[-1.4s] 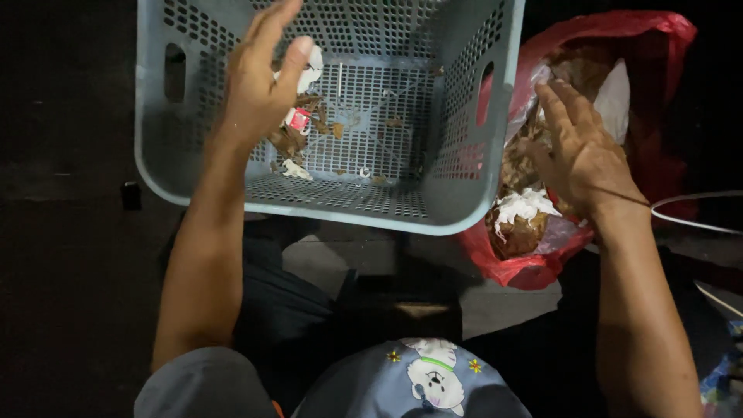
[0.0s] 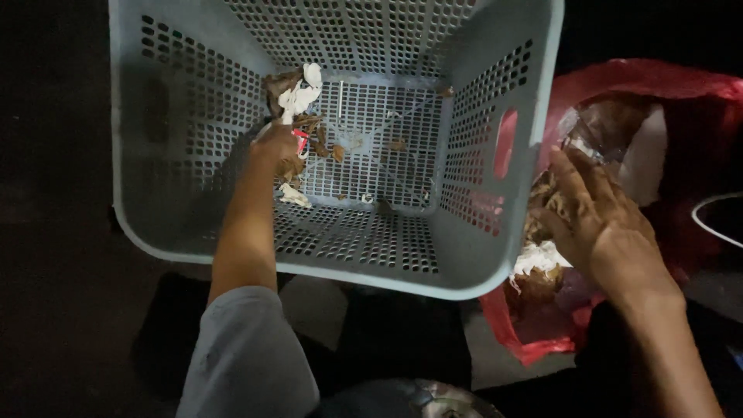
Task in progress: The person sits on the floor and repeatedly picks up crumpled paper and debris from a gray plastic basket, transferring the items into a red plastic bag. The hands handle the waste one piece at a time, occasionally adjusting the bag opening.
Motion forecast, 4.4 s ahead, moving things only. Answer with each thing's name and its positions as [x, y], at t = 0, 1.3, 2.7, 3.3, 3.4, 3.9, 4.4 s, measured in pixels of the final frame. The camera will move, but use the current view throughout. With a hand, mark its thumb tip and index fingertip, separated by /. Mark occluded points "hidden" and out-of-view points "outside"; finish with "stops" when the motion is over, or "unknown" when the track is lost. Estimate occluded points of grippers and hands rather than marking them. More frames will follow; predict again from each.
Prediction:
small crumpled tissue ball: hidden [455, 225] [521, 276] [512, 279] stops
left hand: [298, 164]/[285, 153] [421, 262]/[454, 243] [407, 209]/[427, 172] [377, 176]/[385, 122] [372, 164]/[369, 104] [351, 144]/[343, 88] [314, 139]/[299, 86]
right hand: [539, 213]/[554, 150] [468, 258]/[464, 225] [529, 304]/[531, 299] [560, 231]/[573, 183] [566, 224]/[592, 159] [564, 212]/[612, 150] [558, 213]/[597, 148]

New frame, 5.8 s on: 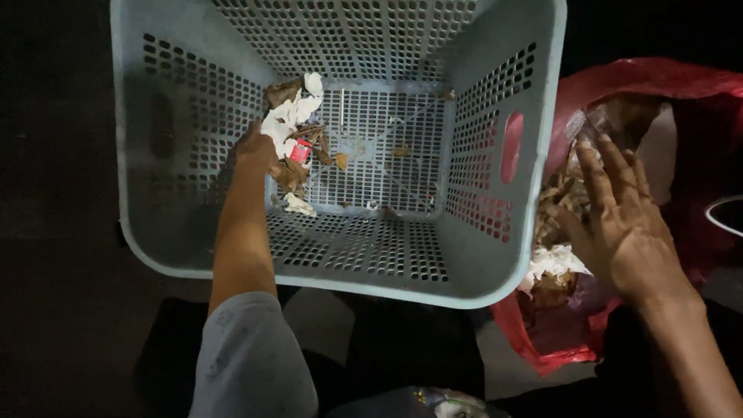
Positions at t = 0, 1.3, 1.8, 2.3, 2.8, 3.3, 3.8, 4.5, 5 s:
large crumpled white tissue: [277, 128] [468, 233] [488, 215] [613, 183] [650, 191] [586, 283] [584, 283] [588, 275] [599, 282]
left hand: [273, 172]/[265, 155] [397, 243]/[423, 218] [396, 228]/[422, 198] [392, 229]/[413, 192] [370, 176]/[355, 115] [369, 175]/[355, 114] [365, 172]/[352, 111] [356, 174]/[342, 114] [357, 175]/[345, 116]
right hand: [554, 209]/[582, 141] [466, 263]/[484, 184] [499, 220]/[500, 201] [621, 188]/[628, 165] [664, 203]/[676, 179] [609, 278]/[599, 252] [609, 257]/[618, 246] [611, 258]/[632, 276] [599, 267]/[590, 269]

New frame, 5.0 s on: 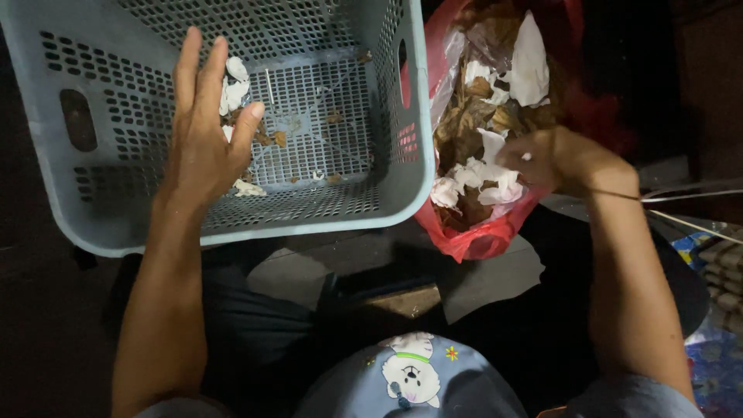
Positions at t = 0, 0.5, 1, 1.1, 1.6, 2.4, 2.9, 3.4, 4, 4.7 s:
large crumpled white tissue: [499, 168] [535, 119] [520, 122] [520, 120] [519, 120] hidden hidden hidden hidden hidden
gray plastic basket: [255, 99] [255, 99] [255, 99] [255, 99] [255, 99] [255, 99] [255, 99] [264, 114] [263, 112] [254, 100]
left hand: [255, 105]/[222, 43] [253, 106]/[221, 45] [253, 108]/[221, 48] [252, 108]/[220, 48] [248, 108]/[212, 47] [228, 102]/[187, 46] [319, 250]/[321, 188] [313, 229]/[327, 223] [328, 238]/[335, 218] [247, 105]/[237, 92]
right hand: [503, 159]/[502, 168] [526, 140]/[558, 133] [497, 149]/[518, 151] [500, 148]/[511, 134] [501, 146]/[518, 133] [450, 106]/[466, 41] [447, 109]/[460, 46] [453, 109]/[461, 46] [451, 104]/[460, 38] [446, 114]/[455, 49]

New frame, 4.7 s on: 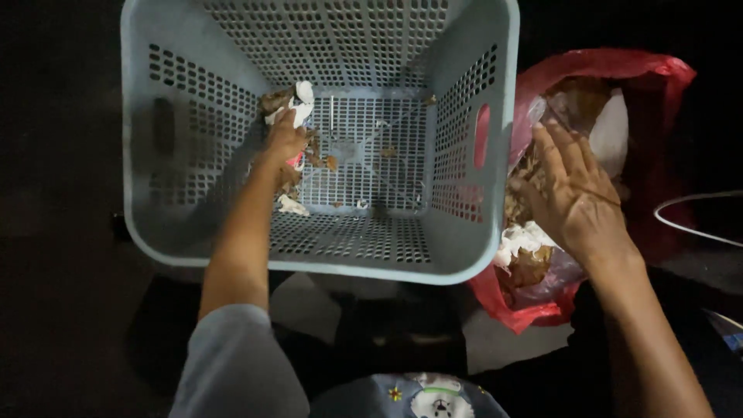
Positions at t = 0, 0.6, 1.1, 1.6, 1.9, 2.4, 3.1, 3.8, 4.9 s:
crumpled white tissue wad: [304, 93] [303, 86] [341, 106] [438, 170] [474, 226] [460, 212] [567, 155] [528, 246] [500, 247]
left hand: [303, 124]/[295, 109] [312, 103]/[306, 95] [331, 112]/[339, 102] [368, 163]/[397, 144] [392, 201]/[425, 179] [397, 201]/[431, 179] [369, 157]/[374, 105] [363, 151]/[367, 104] [356, 149]/[362, 104]
right hand: [516, 184]/[537, 125] [514, 174]/[534, 125] [506, 179]/[522, 124] [484, 196]/[496, 134] [464, 219]/[475, 149] [453, 208]/[449, 161] [561, 166]/[577, 142] [551, 231]/[533, 214] [515, 251]/[499, 233]

